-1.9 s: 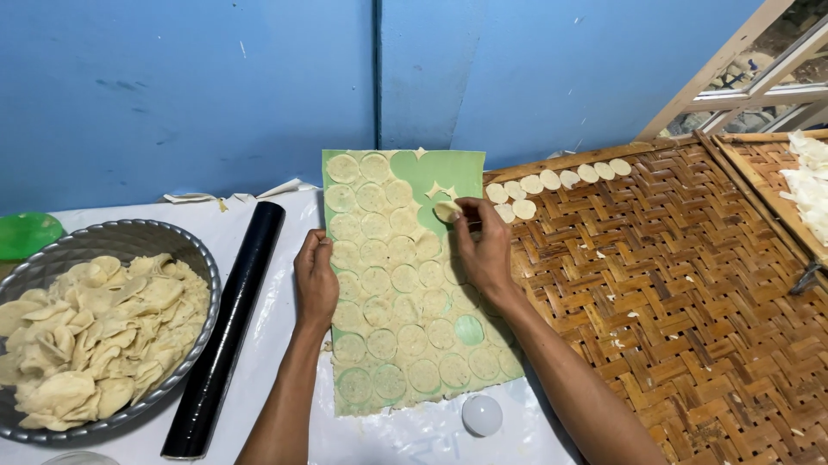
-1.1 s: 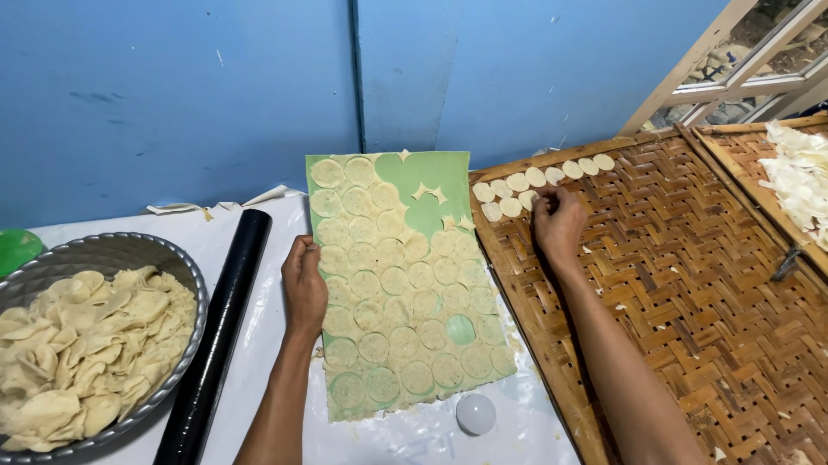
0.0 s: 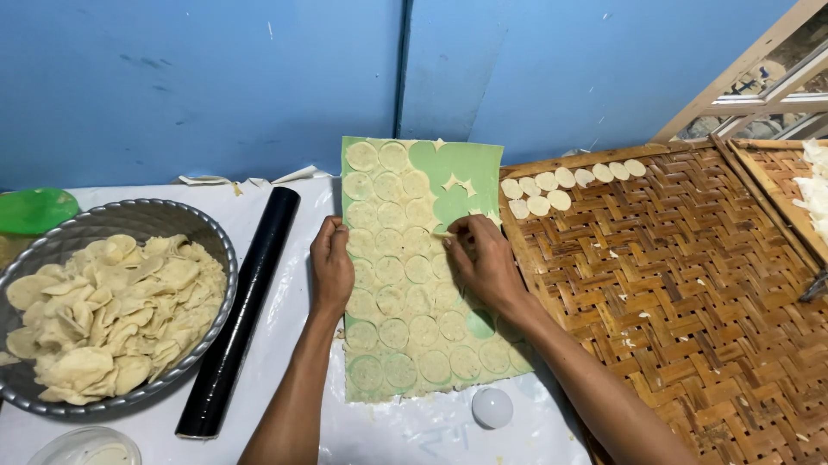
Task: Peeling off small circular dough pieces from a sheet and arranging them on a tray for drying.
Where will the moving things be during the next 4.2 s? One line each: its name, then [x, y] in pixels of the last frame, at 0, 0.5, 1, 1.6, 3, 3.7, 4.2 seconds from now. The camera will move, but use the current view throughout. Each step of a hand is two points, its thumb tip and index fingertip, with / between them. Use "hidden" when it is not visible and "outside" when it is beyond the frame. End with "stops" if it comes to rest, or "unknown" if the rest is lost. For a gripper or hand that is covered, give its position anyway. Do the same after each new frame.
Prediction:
round dough piece: [442, 236] [485, 222] [504, 244] [577, 199] stops
round dough piece: [417, 240] [417, 240] [417, 240] [417, 240] [425, 242] [486, 239] [543, 246]
right hand: [451, 243]/[453, 234] [496, 226]/[501, 215] [511, 254]/[514, 246] [582, 202]/[588, 195] [427, 251]/[428, 244] [504, 242]/[500, 232] [554, 241]/[553, 232]

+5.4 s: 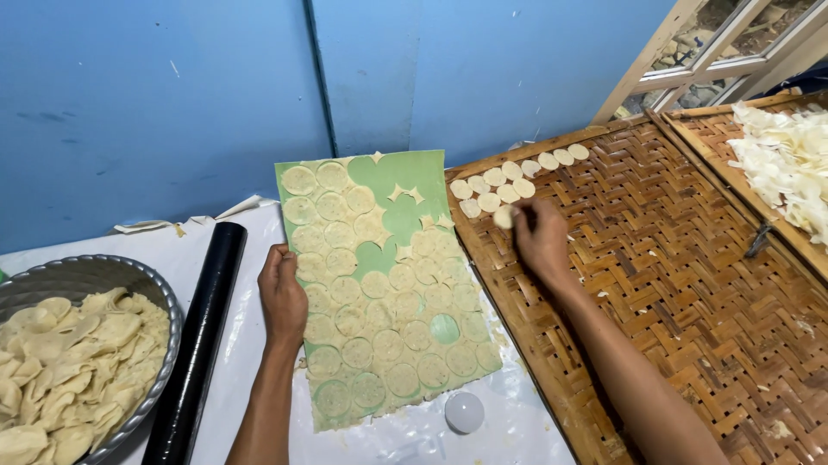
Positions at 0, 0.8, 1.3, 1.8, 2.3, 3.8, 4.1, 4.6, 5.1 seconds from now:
round dough piece: [505, 216] [536, 184] stops
round dough piece: hidden hidden hidden [422, 245] [475, 229] [554, 178] stops
dough scrap: hidden hidden hidden [404, 255] [404, 255] [404, 255] [402, 259] [424, 225] [428, 222]
right hand: [516, 214]/[516, 208] [549, 181]/[551, 178] [422, 249]/[410, 236] [427, 250]/[424, 242] [484, 229]/[480, 218] [418, 264]/[410, 254] [407, 267]/[408, 258] [435, 234]/[429, 222] [426, 281]/[418, 269]

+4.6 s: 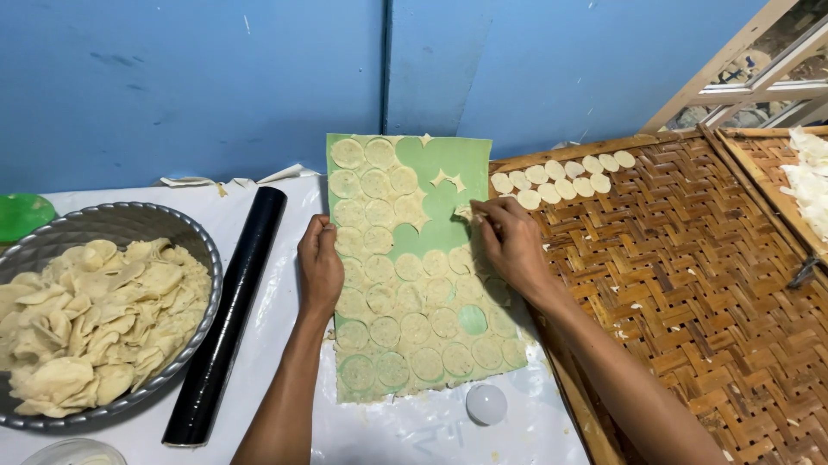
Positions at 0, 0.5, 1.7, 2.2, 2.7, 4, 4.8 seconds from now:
round dough piece: hidden [461, 260] [616, 186] [620, 177] stops
round dough piece: hidden hidden hidden hidden hidden [487, 252] [561, 220]
right hand: [479, 223]/[474, 210] [465, 269]/[458, 257] [622, 185]/[627, 180] [633, 176]/[639, 170] [495, 247]/[494, 238] [494, 264]/[494, 258] [560, 235]/[563, 222]

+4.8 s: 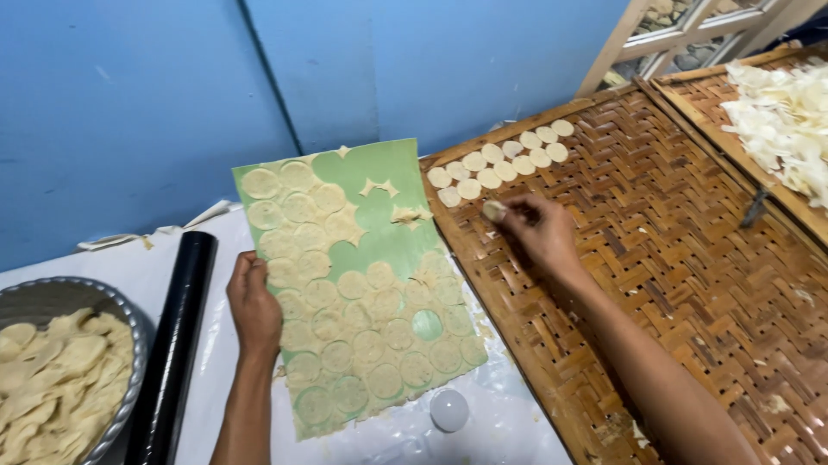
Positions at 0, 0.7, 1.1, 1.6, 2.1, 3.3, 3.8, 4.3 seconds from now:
round dough piece: [494, 211] [569, 141] [567, 149] stops
round dough piece: [380, 275] [380, 275] [380, 275] [378, 276] [410, 247] [456, 220] stops
round dough piece: hidden hidden hidden hidden hidden hidden [423, 263] [467, 227]
right hand: [495, 226]/[497, 212] [579, 140]/[579, 131] [505, 177]/[504, 165] [385, 281]/[385, 269] [420, 248]/[421, 240] [436, 271]/[424, 255] [437, 263]/[435, 253] [477, 225]/[483, 220]

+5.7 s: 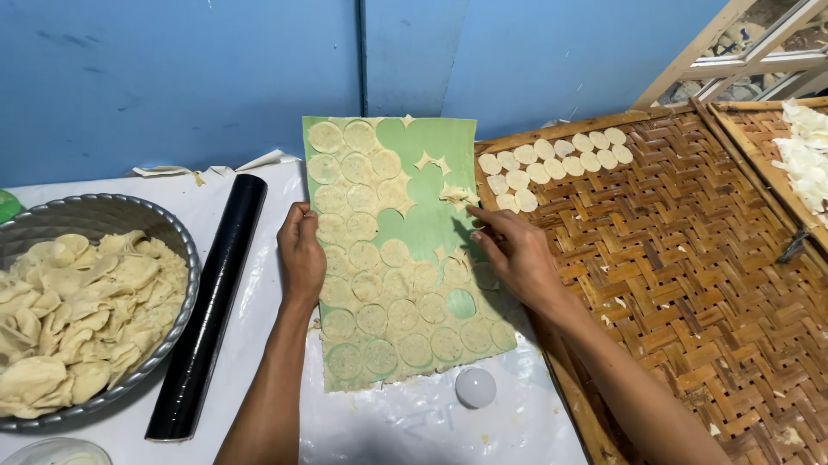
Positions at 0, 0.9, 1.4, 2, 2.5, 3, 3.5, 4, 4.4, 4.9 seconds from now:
round dough piece: hidden [483, 273] [495, 260] [542, 194] stops
round dough piece: hidden hidden hidden hidden hidden [454, 272] [455, 270] [457, 269] [483, 242] [553, 202]
right hand: [477, 237]/[470, 218] [489, 281]/[490, 271] [505, 266]/[504, 258] [553, 192]/[553, 189] [463, 260]/[457, 249] [462, 255]/[459, 246] [472, 280]/[462, 268] [469, 275]/[463, 261] [498, 244]/[497, 235] [563, 205]/[562, 198]

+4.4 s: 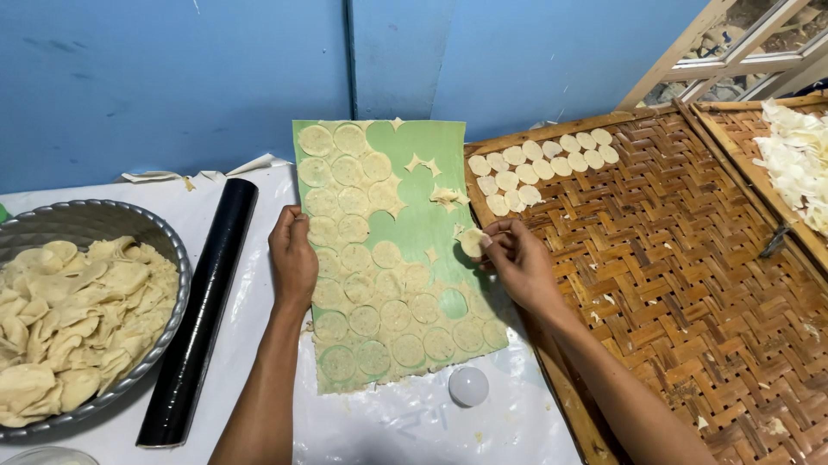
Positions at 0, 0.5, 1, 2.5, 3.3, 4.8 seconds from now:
round dough piece: [474, 242] [543, 201] [548, 190] stops
round dough piece: hidden hidden hidden [454, 253] [567, 182] [563, 184]
round dough piece: [386, 254] [386, 254] [386, 254] [386, 254] [386, 254] [401, 240]
right hand: [488, 243]/[487, 234] [552, 204]/[550, 197] [556, 191]/[560, 180] [459, 250]/[452, 239] [577, 184]/[579, 181] [411, 242]/[412, 237]

